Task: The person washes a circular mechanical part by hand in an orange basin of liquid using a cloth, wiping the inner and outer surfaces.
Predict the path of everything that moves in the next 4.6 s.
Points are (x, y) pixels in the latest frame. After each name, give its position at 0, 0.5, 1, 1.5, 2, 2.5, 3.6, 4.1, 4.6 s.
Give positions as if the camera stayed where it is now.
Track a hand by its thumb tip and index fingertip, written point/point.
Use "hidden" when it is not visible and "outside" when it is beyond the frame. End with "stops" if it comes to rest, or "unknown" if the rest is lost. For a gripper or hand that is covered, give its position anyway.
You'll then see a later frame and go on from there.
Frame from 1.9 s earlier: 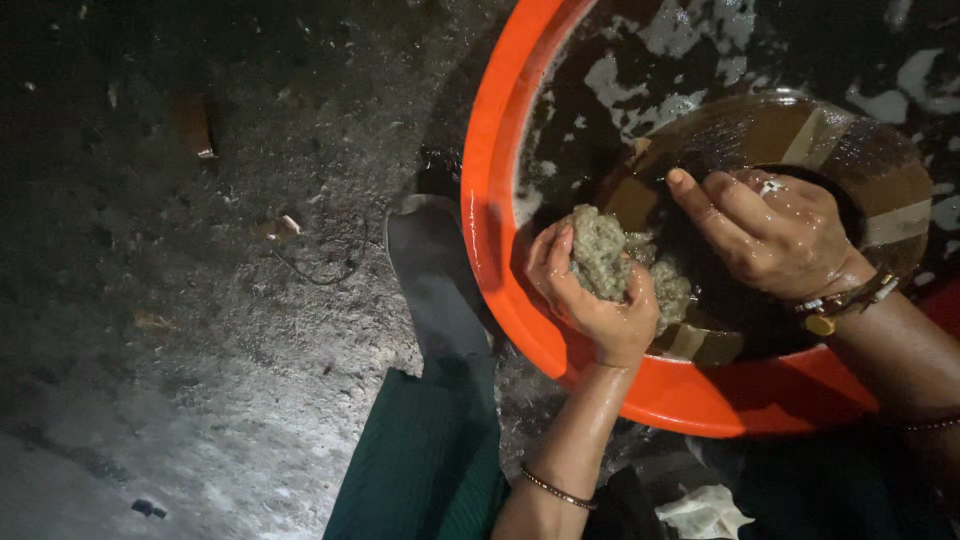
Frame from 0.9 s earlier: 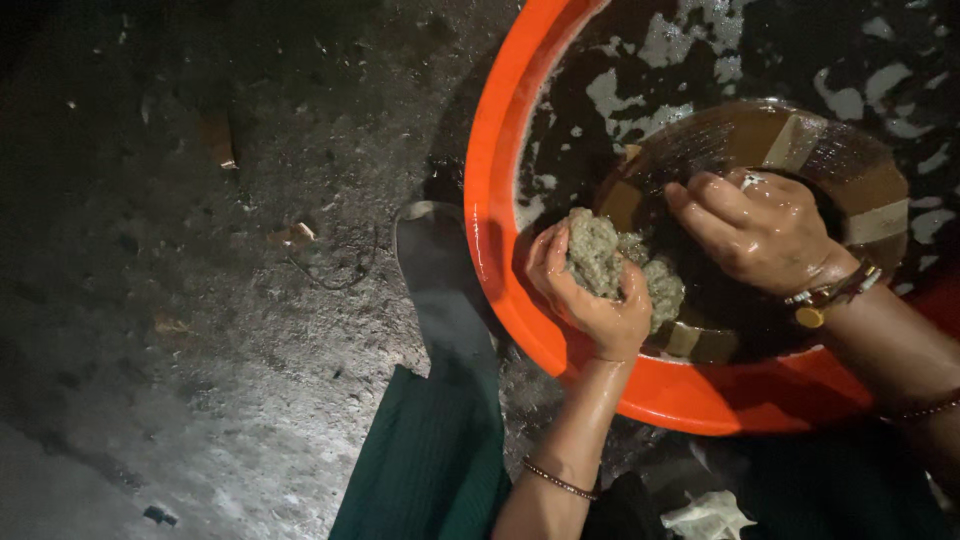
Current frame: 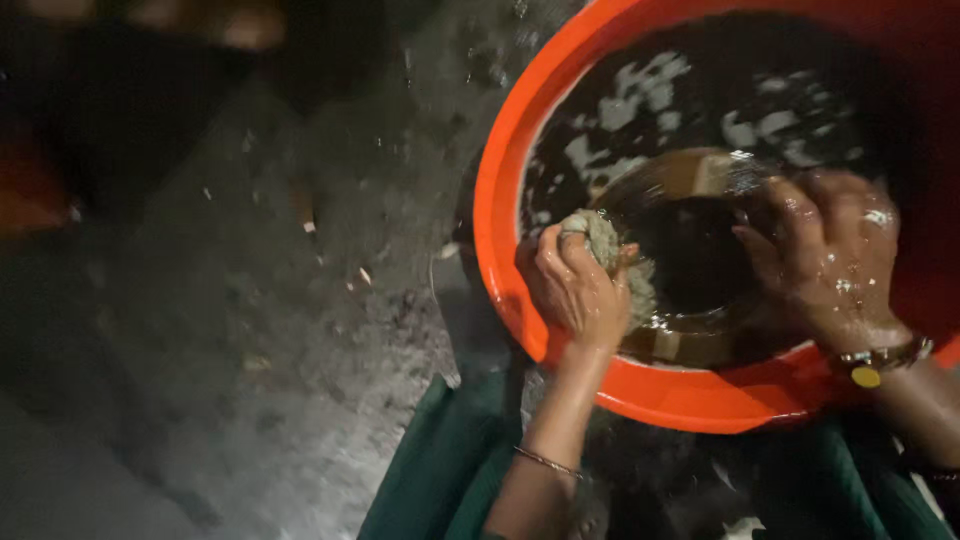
grey-green wad of cloth: (614, 262) (615, 245) (635, 238) (636, 225) (621, 267) (617, 278) (634, 280) (642, 279) (628, 260)
left hand: (623, 258)/(577, 230) (613, 215)/(629, 190) (624, 197)/(627, 174) (629, 183)/(629, 169) (620, 204)/(610, 203) (600, 239)/(596, 232) (623, 224)/(611, 228) (629, 229)/(620, 224) (619, 216)/(602, 220)
right hand: (746, 239)/(768, 197) (736, 239)/(787, 189) (743, 243)/(783, 194) (751, 236)/(787, 189) (749, 233)/(779, 185) (752, 245)/(783, 198) (753, 242)/(782, 197) (751, 231)/(778, 188) (751, 234)/(779, 187)

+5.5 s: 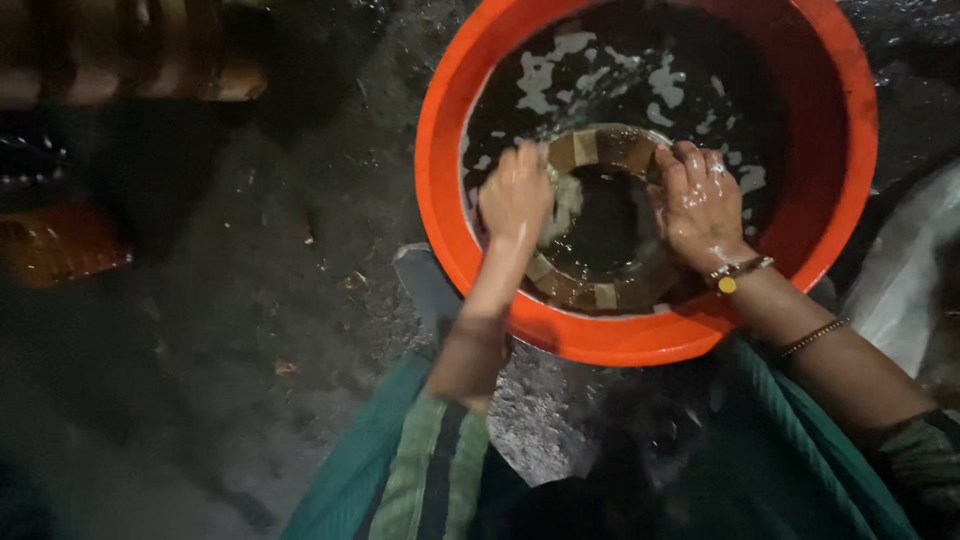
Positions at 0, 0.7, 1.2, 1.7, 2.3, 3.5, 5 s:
brown taped circular ring part: (603, 218) (603, 216) (607, 220) (642, 191) (657, 192) (632, 171) (665, 169)
grey-green wad of cloth: (561, 202) (561, 243) (604, 189) hidden hidden hidden hidden
left hand: (540, 154)/(532, 159) (535, 194)/(527, 199) (606, 195)/(593, 174) (550, 177)/(550, 170) (560, 177)/(602, 166) (534, 152)/(587, 153) (570, 154)/(611, 167)
right hand: (657, 185)/(664, 142) (659, 185)/(666, 138) (620, 235)/(629, 161) (624, 214)/(630, 164) (565, 239)/(558, 224) (551, 152)/(561, 149) (595, 125)/(605, 79)

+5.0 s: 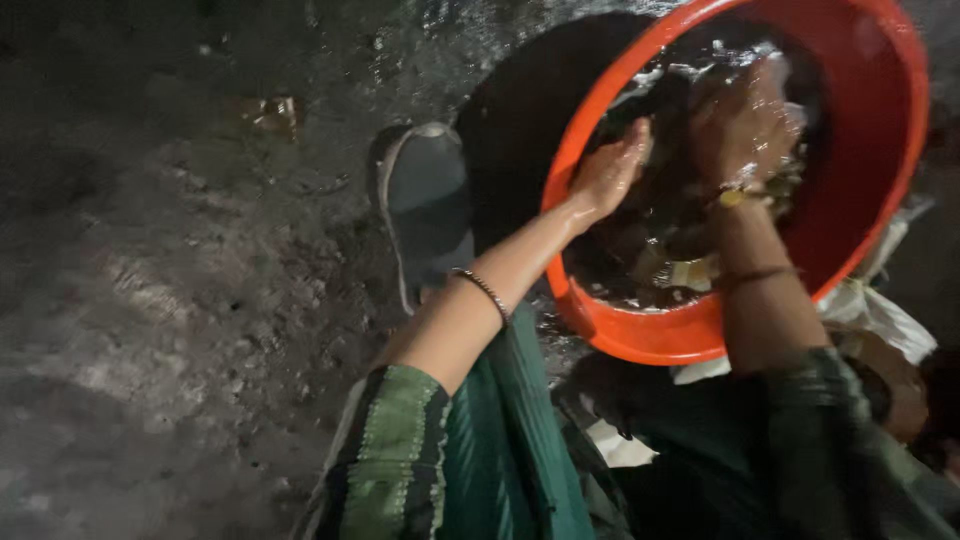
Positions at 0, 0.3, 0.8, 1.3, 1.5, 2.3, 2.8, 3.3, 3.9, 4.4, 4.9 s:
brown taped circular ring part: (702, 192) (701, 197) (691, 197) (697, 206) (676, 233) (689, 226) (687, 236) (690, 208) (680, 199) stops
left hand: (645, 126)/(638, 160) (642, 130)/(641, 121) (646, 206)/(629, 127) (633, 220)/(609, 148) (616, 245)/(582, 191) (625, 236)/(616, 164) (617, 236)/(619, 163) (681, 142)/(655, 116) (639, 113)/(634, 112) (638, 130)/(630, 117) (639, 130)/(638, 115)
right hand: (691, 117)/(739, 84) (667, 139)/(690, 98) (685, 181)/(712, 171) (676, 204)/(681, 183) (735, 225)/(744, 187) (752, 127)/(762, 125) (656, 198)/(665, 191) (673, 232)/(680, 215) (660, 238)/(663, 213) stops

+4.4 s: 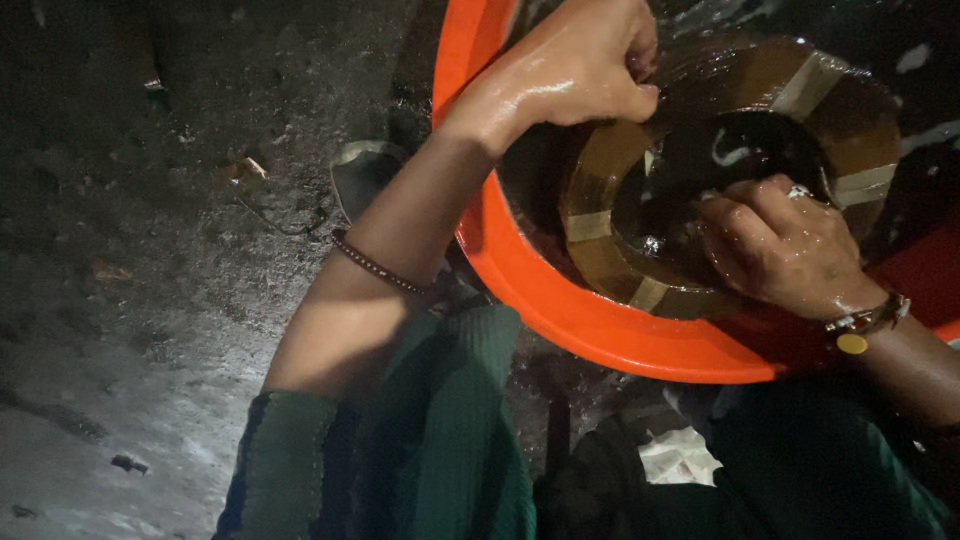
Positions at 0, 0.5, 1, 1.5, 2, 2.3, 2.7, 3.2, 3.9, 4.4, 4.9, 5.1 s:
brown taped circular ring part: (727, 180) (728, 178) (736, 177) (729, 177) (729, 176) (733, 187) (708, 206) (713, 193) (777, 196) (777, 200) (774, 203) (785, 204)
left hand: (640, 98)/(628, 78) (644, 96)/(644, 68) (670, 112)/(642, 84) (645, 101)/(629, 85) (682, 111)/(674, 47) (666, 92)/(649, 78) (617, 143)/(620, 98) (645, 147)/(610, 95) (652, 154)/(630, 104) (654, 156)/(637, 108) (658, 151)/(643, 109) (672, 152)/(653, 110)
right hand: (711, 234)/(708, 202) (713, 238)/(708, 205) (716, 234)/(712, 204) (712, 237)/(707, 204) (711, 236)/(707, 205) (701, 225)/(708, 195) (658, 215)/(674, 183) (637, 218)/(656, 154) (691, 159)/(698, 155) (702, 161)/(703, 154) (717, 166)/(715, 165) (724, 164)/(722, 167)

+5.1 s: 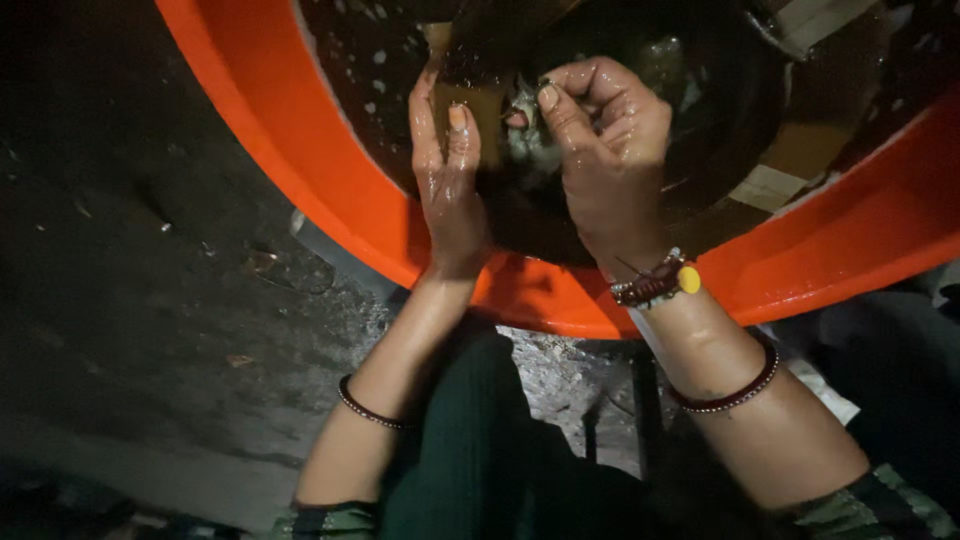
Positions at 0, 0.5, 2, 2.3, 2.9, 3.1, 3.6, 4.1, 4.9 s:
brown taped circular ring part: (657, 98) (654, 95) (651, 102) (655, 103) (635, 81) (639, 75) (610, 94) (632, 102) (598, 119)
grey-green wad of cloth: (533, 147) hidden hidden hidden (619, 3) outside (458, 154) (462, 276) (462, 276)
left hand: (463, 111)/(446, 61) (494, 124)/(450, 57) (494, 91)/(470, 7) (512, 76)/outside (516, 123)/(440, 23) (514, 127)/(412, 7) (521, 130)/(416, 27) (524, 115)/(433, 28) (511, 126)/(424, 44)
right hand: (546, 88)/(543, 95) (553, 86)/(548, 89) (540, 127)/(547, 86) (548, 142)/(553, 73) (618, 62)/outside (522, 18)/outside outside outside outside

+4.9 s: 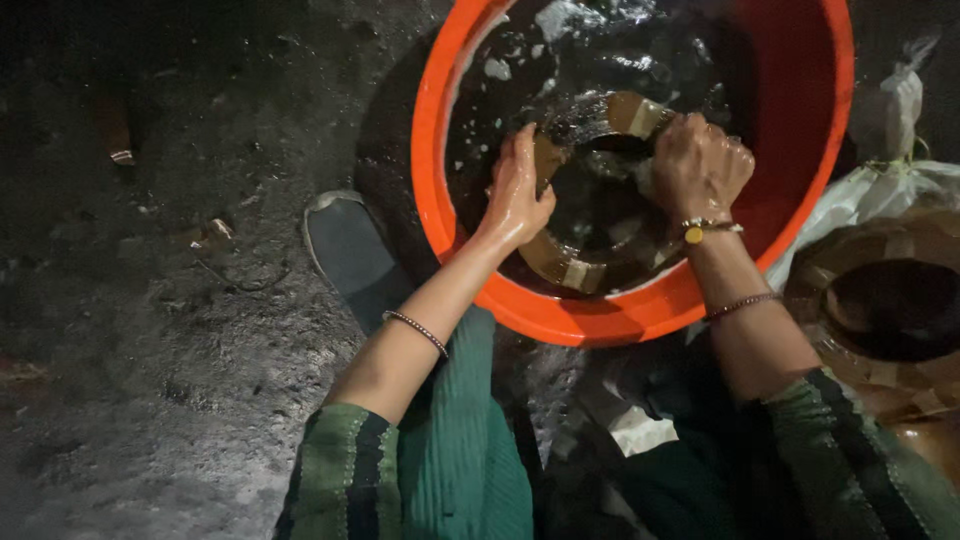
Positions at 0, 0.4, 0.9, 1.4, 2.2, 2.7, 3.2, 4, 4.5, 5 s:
brown taped circular ring part: (612, 192) (608, 191) (608, 201) (617, 191) (602, 189) (603, 174) (592, 187) (631, 182) (588, 181) (574, 173)
grey-green wad of cloth: (630, 202) (630, 202) (630, 202) (630, 202) (594, 175) (579, 163) (674, 161) (835, 133) (834, 114) (660, 152)
left hand: (550, 188)/(528, 121) (554, 186)/(530, 117) (510, 145)/(534, 127) (518, 126)/(541, 116) (562, 224)/(528, 151) (557, 273)/(560, 215) (560, 274)/(562, 252) (571, 136)/(556, 177) (479, 135)/(508, 137) (441, 168)/(487, 173)
right hand: (672, 123)/(677, 149) (651, 107)/(665, 119) (533, 149)/(544, 146) (535, 172)/(548, 173) (592, 137)/(614, 142) (572, 200)/(552, 166) (650, 202)/(640, 159) (676, 228)/(702, 118) (738, 118)/(751, 84) (617, 204)/(603, 157)

